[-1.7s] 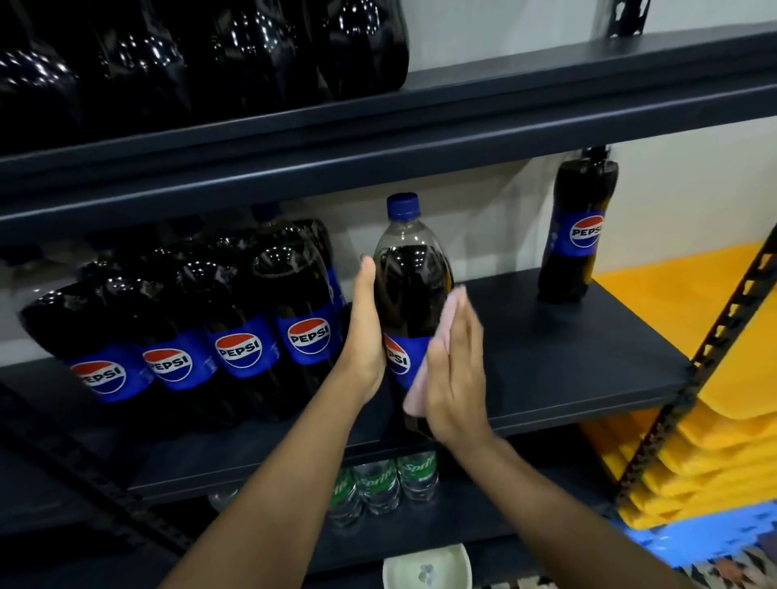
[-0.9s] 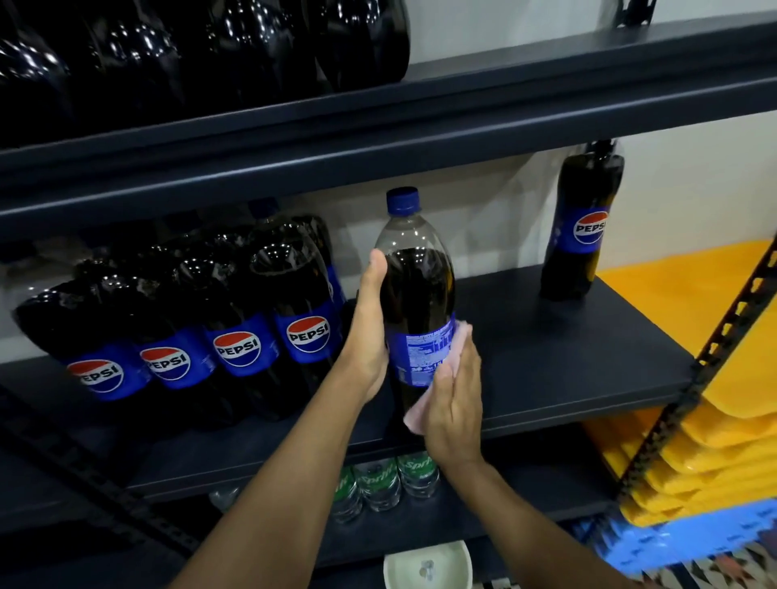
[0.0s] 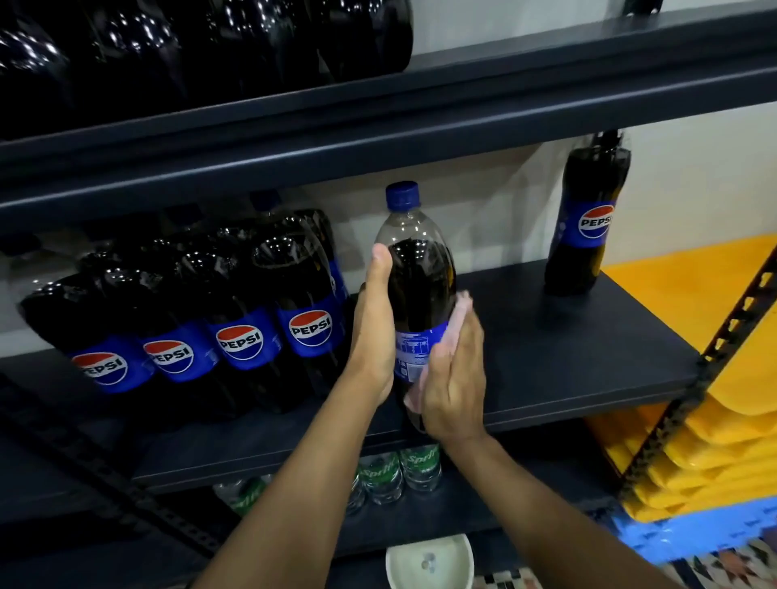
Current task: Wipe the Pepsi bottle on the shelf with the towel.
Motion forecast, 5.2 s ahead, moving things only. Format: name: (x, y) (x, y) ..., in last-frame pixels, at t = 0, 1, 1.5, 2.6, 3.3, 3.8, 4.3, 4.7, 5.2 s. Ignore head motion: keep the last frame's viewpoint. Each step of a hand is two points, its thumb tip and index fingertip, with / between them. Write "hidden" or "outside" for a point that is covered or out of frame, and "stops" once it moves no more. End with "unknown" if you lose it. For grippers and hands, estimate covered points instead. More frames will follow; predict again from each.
Pepsi bottle: (419, 313) (403, 311) (422, 311) (422, 310) (433, 306) (443, 288) (508, 304) (493, 314) (445, 295)
pink towel: (442, 350) (427, 290) (445, 342) (445, 317) (458, 371) (508, 359) (600, 309) (588, 330) (542, 373)
left hand: (385, 249)/(425, 255) (385, 252)/(420, 254) (385, 249)/(427, 258) (398, 259)/(431, 262) (401, 267)/(424, 277) (493, 303)/(443, 306) (512, 268)/(557, 304) (528, 286)/(515, 315) (479, 307)/(425, 303)
right hand: (448, 334)/(468, 288) (426, 277)/(452, 230) (443, 332)/(472, 285) (454, 296)/(476, 248) (474, 340)/(469, 312) (506, 329)/(499, 295) (614, 280)/(580, 277) (599, 302)/(577, 310) (563, 343)/(531, 337)

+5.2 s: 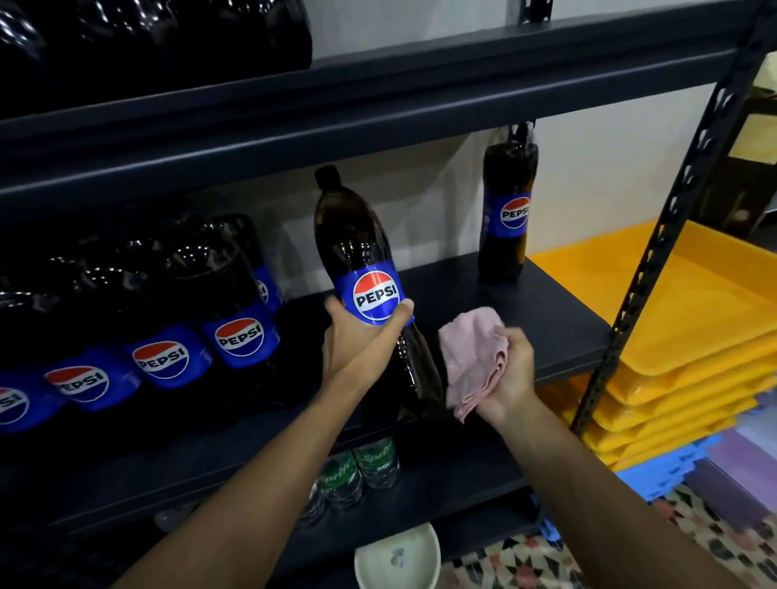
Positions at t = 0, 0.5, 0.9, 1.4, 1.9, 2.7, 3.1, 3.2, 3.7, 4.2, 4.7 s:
Pepsi bottle: (373, 291) (352, 295) (346, 299) (346, 302) (316, 279) (309, 276) (306, 273) (306, 274) (292, 266) stops
Pepsi bottle: (507, 209) (507, 209) (507, 209) (507, 209) (507, 209) (507, 209) (507, 209) (507, 209) (507, 209) (508, 202) (459, 221)
left hand: (407, 301)/(356, 302) (390, 317)/(317, 291) (388, 339)/(310, 295) (352, 366)/(321, 337) (333, 350)/(306, 320) (332, 342)/(313, 318) (336, 354)/(328, 329) (339, 352)/(338, 337) (454, 265)/(438, 263) (514, 208)/(486, 200) (465, 221)/(445, 220)
right hand: (488, 328)/(462, 325) (430, 376)/(430, 355) (395, 354)/(403, 323) (357, 355)/(363, 303) (325, 321)/(337, 291) (315, 312)/(327, 286) (314, 312)/(329, 288) (317, 313)/(334, 290) (484, 258)/(484, 259) (512, 228)/(519, 215) (466, 246)/(477, 235)

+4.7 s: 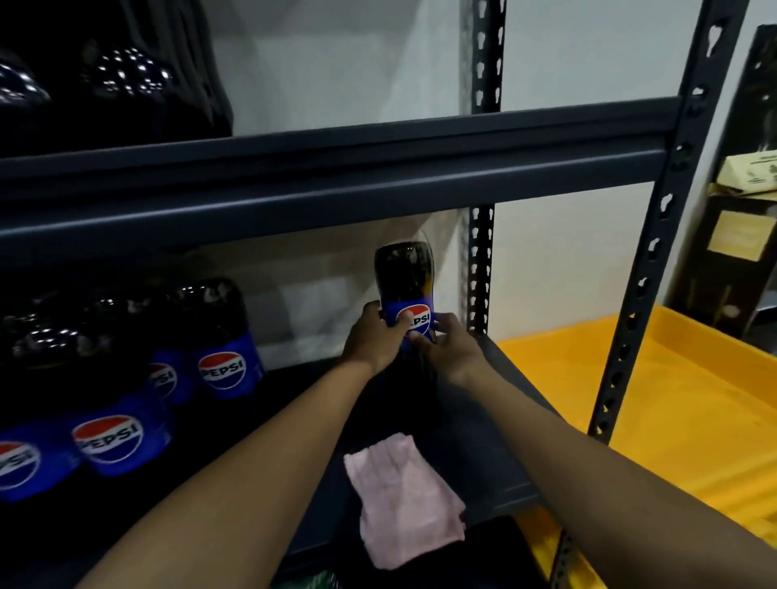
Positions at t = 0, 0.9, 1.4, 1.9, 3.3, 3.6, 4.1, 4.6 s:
Pepsi bottle: (408, 306) (237, 407) (233, 414) (220, 417) (223, 413) (226, 417) (200, 427) (221, 420)
pink towel: (403, 500) (403, 500) (387, 499) (301, 508) (228, 445) (227, 510) (149, 365) (239, 503)
left hand: (412, 307)/(395, 304) (241, 446)/(206, 409) (235, 455)/(215, 407) (233, 457)/(208, 402) (166, 356)/(227, 351) (163, 354)/(209, 344) (157, 355)/(223, 359) (158, 365)/(231, 364)
right hand: (414, 334)/(430, 322) (238, 468)/(279, 424) (348, 487)/(373, 445) (307, 461)/(315, 422) (232, 448)/(277, 392) (265, 469)/(275, 424) (199, 288)/(179, 330) (252, 492)/(283, 431)

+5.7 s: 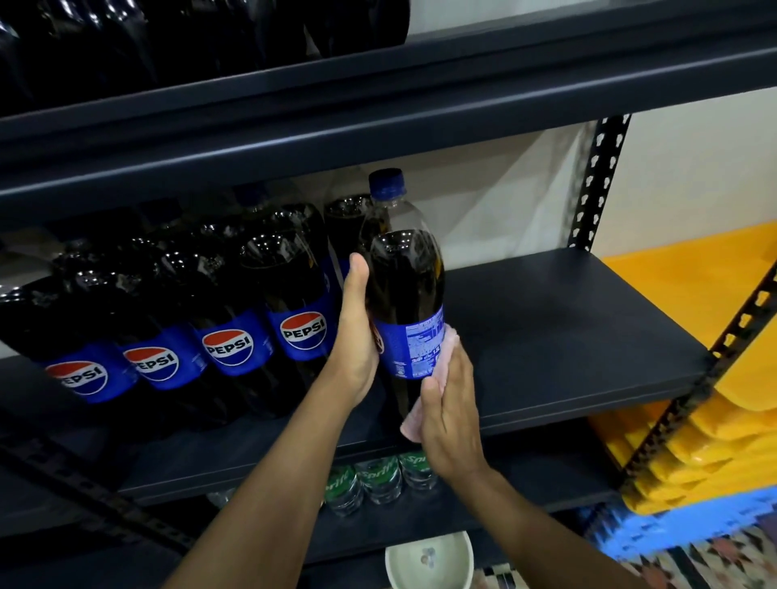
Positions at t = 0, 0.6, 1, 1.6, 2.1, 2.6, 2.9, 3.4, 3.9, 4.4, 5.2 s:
pink towel: (433, 379) (421, 238) (437, 374) (403, 249) (435, 371) (416, 259) (419, 277) (432, 348) (408, 262) (434, 386) (436, 320)
left hand: (361, 257)/(411, 254) (394, 247)/(413, 260) (391, 251)/(415, 262) (368, 253)/(413, 252) (381, 251)/(406, 258) (351, 254)/(397, 251) (372, 254)/(406, 251) (365, 257)/(413, 260) (376, 255)/(406, 256) (376, 257)/(385, 260) (415, 290)/(410, 284)
right hand: (432, 373)/(452, 325) (417, 228)/(405, 205) (433, 365)/(449, 319) (408, 198)/(393, 217) (433, 361)/(451, 317) (421, 205)/(397, 207) (424, 266)/(438, 219) (437, 331)/(457, 284) (420, 222)/(400, 205) (431, 374)/(452, 328) (454, 283)/(458, 244)

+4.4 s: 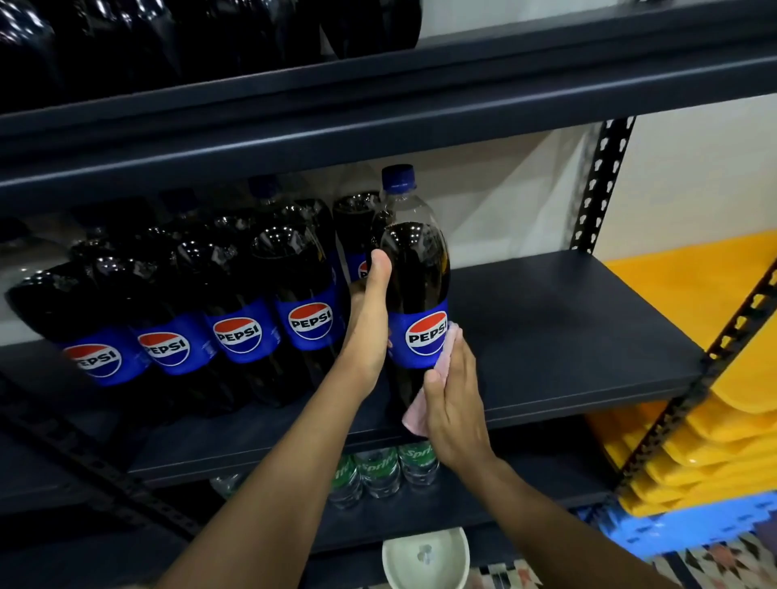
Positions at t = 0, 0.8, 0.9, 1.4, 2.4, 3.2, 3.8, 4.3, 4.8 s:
Pepsi bottle: (416, 304) (416, 290) (424, 290) (468, 269) (512, 286) (454, 307) (404, 304) (395, 306) (382, 288)
pink towel: (436, 376) (439, 313) (447, 344) (534, 343) (643, 304) (548, 340) (547, 365) (524, 371) (524, 371)
left hand: (383, 250)/(391, 255) (420, 283)/(414, 279) (463, 320)/(412, 290) (536, 287)/(477, 276) (571, 249)/(590, 289) (512, 317)/(455, 305) (451, 334)/(380, 294) (405, 391)/(368, 369) (381, 374)/(359, 370)
right hand: (433, 365)/(454, 322) (458, 277)/(462, 240) (460, 307)/(461, 272) (558, 297)/(538, 278) (678, 269)/(665, 251) (556, 318)/(558, 298) (460, 357)/(461, 336) (412, 406)/(428, 355) (391, 377)/(410, 344)

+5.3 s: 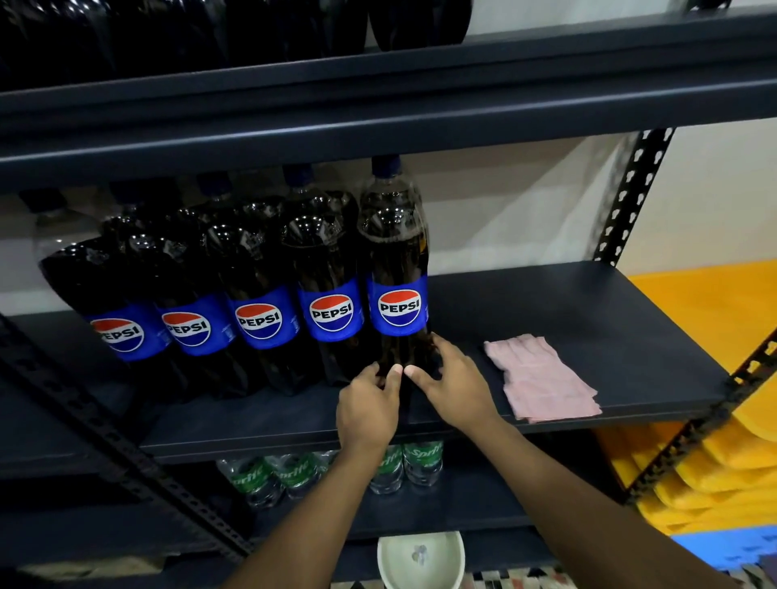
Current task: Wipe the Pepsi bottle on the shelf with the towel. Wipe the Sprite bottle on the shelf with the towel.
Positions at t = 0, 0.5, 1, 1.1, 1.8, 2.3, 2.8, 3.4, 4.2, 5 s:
pink towel: (541, 379) (541, 379) (542, 398) (525, 418) (486, 503) (467, 504) (466, 524) (470, 523) (476, 516) (436, 482)
Sprite bottle: (422, 455) (422, 455) (422, 455) (422, 455) (422, 455) (422, 455) (422, 455) (426, 453) (442, 484) (443, 481)
left hand: (395, 362)/(371, 359) (394, 363)/(374, 360) (415, 430)/(417, 441) (414, 457)/(415, 467) (426, 513)/(421, 498) (426, 516)/(419, 494) (430, 520)/(423, 490) (443, 448)/(410, 421) (465, 477)/(430, 430) (425, 430)/(450, 438)
right hand: (404, 366)/(426, 333) (407, 368)/(428, 335) (513, 371)/(510, 359) (514, 389)/(499, 373) (497, 474)/(483, 475) (479, 473)/(467, 477) (476, 494)/(464, 483) (478, 495)/(462, 479) (481, 481)/(465, 465) (428, 444)/(423, 424)

